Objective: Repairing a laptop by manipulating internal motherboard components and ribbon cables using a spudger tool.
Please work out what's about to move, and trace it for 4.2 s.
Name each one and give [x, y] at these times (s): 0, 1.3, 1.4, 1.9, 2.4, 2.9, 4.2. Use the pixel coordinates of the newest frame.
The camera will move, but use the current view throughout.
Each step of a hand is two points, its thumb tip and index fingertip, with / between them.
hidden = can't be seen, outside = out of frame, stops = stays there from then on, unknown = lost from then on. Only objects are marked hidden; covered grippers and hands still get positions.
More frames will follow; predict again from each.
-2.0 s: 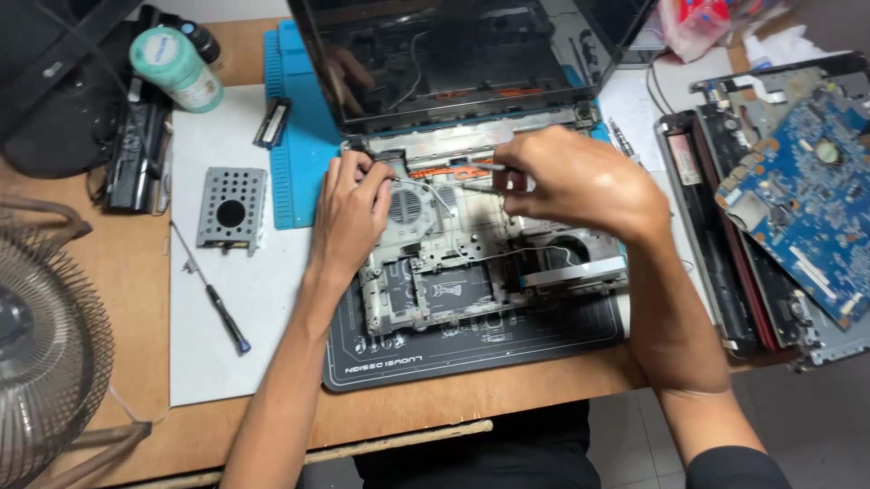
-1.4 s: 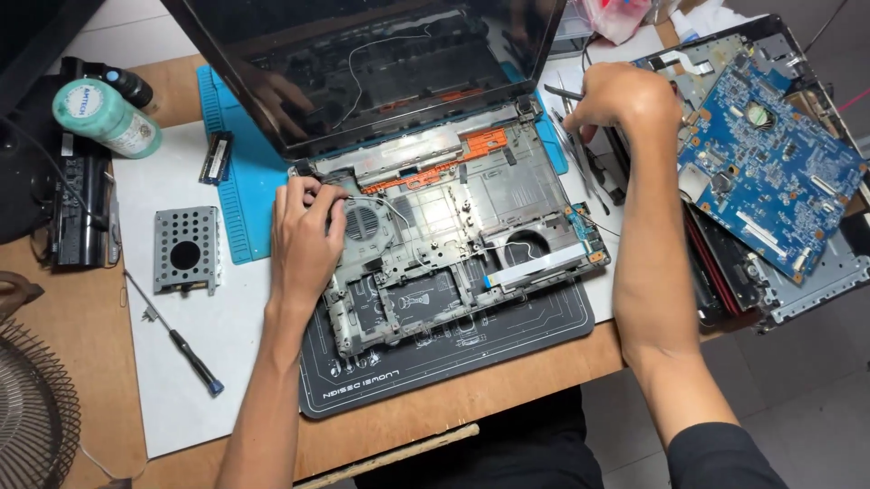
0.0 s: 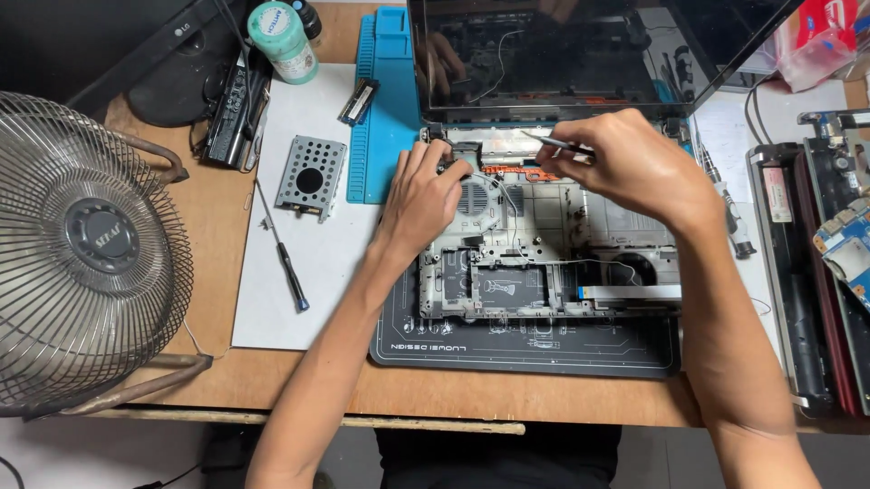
black spudger: [560, 144] [528, 133] [525, 126] [510, 147] stops
left hand: [448, 179]/[464, 174] [459, 183]/[481, 174] [459, 185]/[481, 176] [462, 186]/[477, 182] stops
right hand: [542, 163]/[551, 167] [516, 140]/[504, 134] [511, 134]/[514, 143] [505, 154]/[506, 158] [504, 154]/[504, 160] [502, 158]/[503, 167] [502, 158]/[501, 166]

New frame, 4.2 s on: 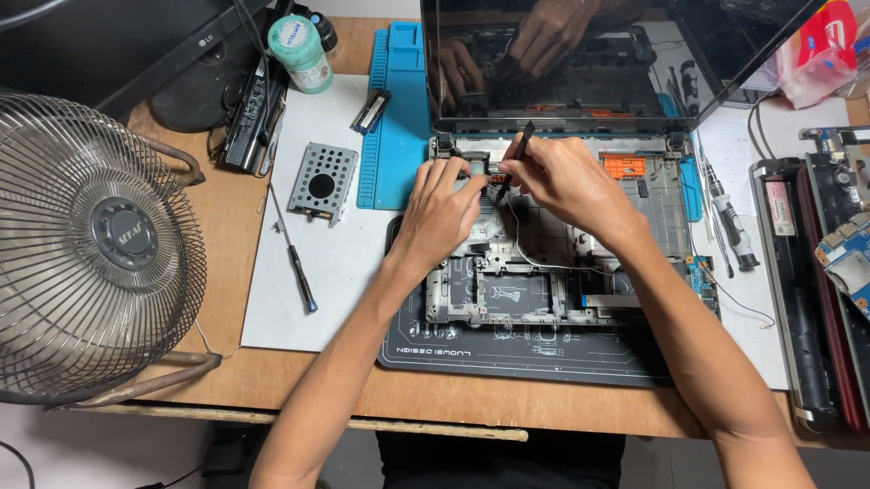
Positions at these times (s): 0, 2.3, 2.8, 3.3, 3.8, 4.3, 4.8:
black spudger: [515, 162] hidden [798, 284] [777, 202] [653, 140] [535, 160] [505, 167]
thin white antenna wire: [531, 264] [531, 264] [531, 264] [531, 264] [531, 264] [521, 259] [517, 253]
left hand: [474, 192]/[482, 186] [469, 198]/[488, 186] [467, 201]/[488, 187] [468, 200]/[487, 188] [469, 201]/[486, 188] [480, 190]/[483, 188] [475, 175]/[468, 163]
right hand: [509, 167]/[509, 175] [741, 482]/[760, 474] [761, 336]/[730, 334] [658, 224]/[651, 229] [559, 177]/[556, 182] [496, 154]/[497, 148] [481, 167]/[481, 166]

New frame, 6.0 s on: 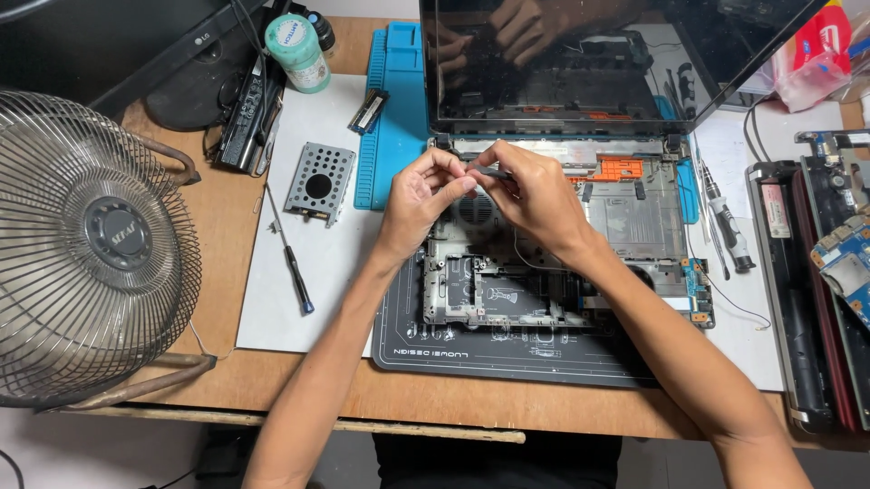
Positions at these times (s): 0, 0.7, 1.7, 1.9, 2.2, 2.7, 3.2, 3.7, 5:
black spudger: [500, 173] [499, 176] [506, 165] [506, 160] [507, 157] [500, 154] [512, 152] [507, 154] [551, 222]
left hand: [478, 180]/[465, 173] [478, 178]/[466, 180] [460, 175]/[462, 177] [457, 170]/[464, 171] [458, 170]/[463, 169] [463, 176]/[463, 170] [474, 171]/[474, 164] [460, 164]/[461, 173] [488, 203]/[498, 187]
right hand: [475, 174]/[475, 169] [472, 178]/[474, 180] [467, 171]/[471, 172] [469, 172]/[474, 171] [465, 175]/[469, 169] [469, 181]/[469, 174] [472, 174]/[479, 161] [476, 168]/[486, 159] [557, 216]/[557, 207]

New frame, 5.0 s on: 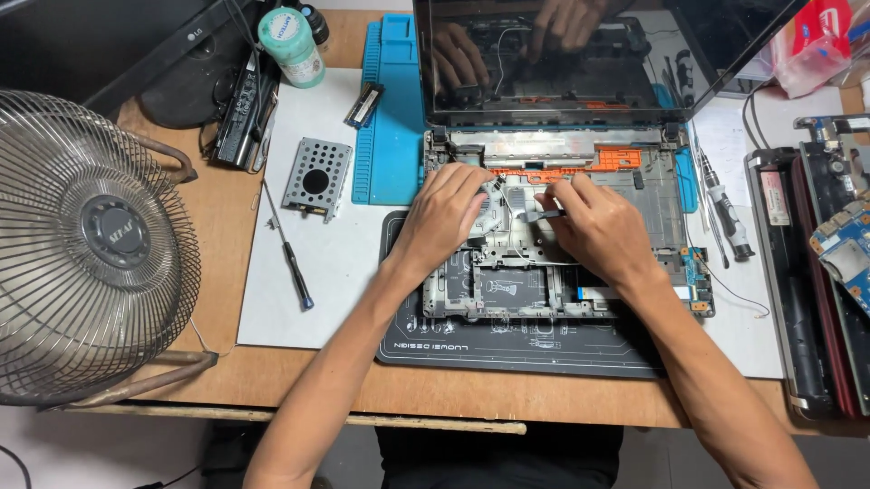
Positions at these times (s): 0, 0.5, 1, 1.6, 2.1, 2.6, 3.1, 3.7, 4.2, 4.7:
black spudger: [549, 215] [549, 226] [553, 221] [549, 222] [530, 270] [527, 273] [615, 238] [571, 213] [553, 217] [545, 212]
thin white antenna wire: [521, 257] [518, 257] [519, 259] [518, 257] [512, 252] [507, 247] [531, 251] [540, 250] [541, 253] [522, 267]
left hand: [486, 197]/[495, 181] [480, 192]/[493, 178] [444, 175]/[461, 167] [470, 193]/[492, 190] [499, 211]/[504, 205] [502, 227]/[510, 222] [500, 218]/[505, 217] [498, 215]/[501, 217] [497, 222]/[496, 225] [497, 225]/[492, 223]
right hand: [555, 209]/[555, 200] [552, 205]/[553, 201] [551, 203]/[551, 198] [547, 218]/[549, 209] [530, 263]/[537, 254] [526, 259]/[512, 245] [598, 227]/[575, 214] [548, 207]/[541, 198] [534, 217]/[531, 208] [526, 212]/[522, 205]

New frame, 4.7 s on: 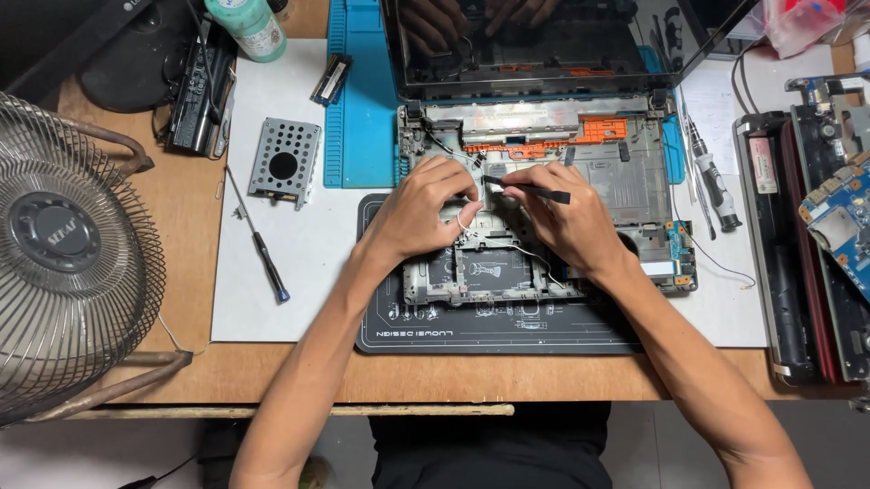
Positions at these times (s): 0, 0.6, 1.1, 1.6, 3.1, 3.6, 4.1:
black spudger: [527, 189] [537, 197] [532, 200] [523, 203] [525, 217] stops
thin white antenna wire: [506, 247] [485, 266] [489, 270] [494, 272] [522, 263] [522, 264] [494, 265]
left hand: [478, 205]/[473, 202] [468, 207]/[467, 212] [470, 210]/[467, 214] [472, 216]/[468, 216] [474, 226]/[467, 224] [472, 224]/[468, 221] [465, 218]/[461, 218]
right hand: [508, 190]/[504, 182] [514, 195]/[511, 191] [512, 200]/[510, 198] [501, 203]/[501, 200] [503, 217]/[503, 218] stops

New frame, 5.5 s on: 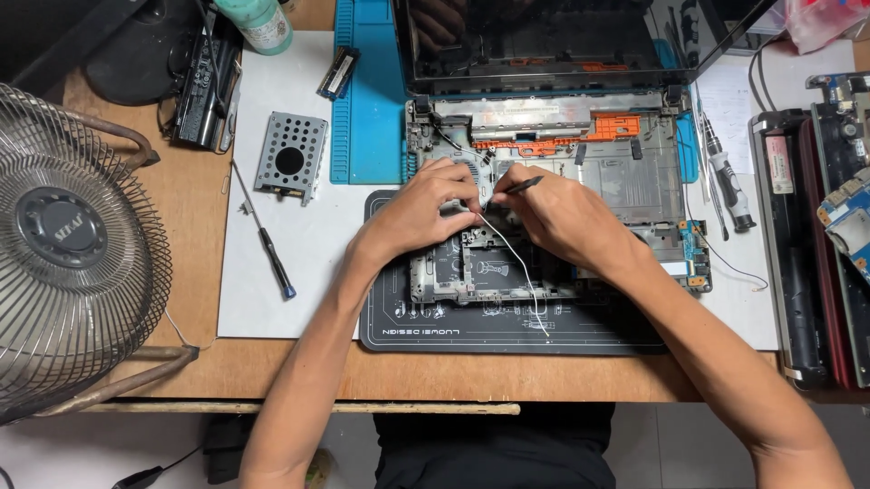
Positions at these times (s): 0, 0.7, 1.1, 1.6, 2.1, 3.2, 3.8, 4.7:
black spudger: [517, 189] [536, 206] [537, 214] [541, 203] [523, 193] [537, 183] [545, 193] [536, 225]
thin white antenna wire: [521, 262] [504, 263] [487, 263] [473, 268] [482, 270] [486, 271] [491, 279] [499, 275]
left hand: [476, 219]/[472, 216] [474, 212]/[472, 214] [474, 205]/[474, 207] [475, 209]/[468, 206] [474, 212]/[469, 209] [478, 214]/[474, 211] [465, 225]/[464, 211] [457, 217]/[462, 219]
right hand: [505, 199]/[505, 197] [509, 211]/[505, 210] [508, 215]/[505, 215] [512, 205]/[511, 202] [508, 201]/[506, 198] [517, 190]/[513, 188] [519, 192]/[517, 194] [514, 213]/[504, 213]

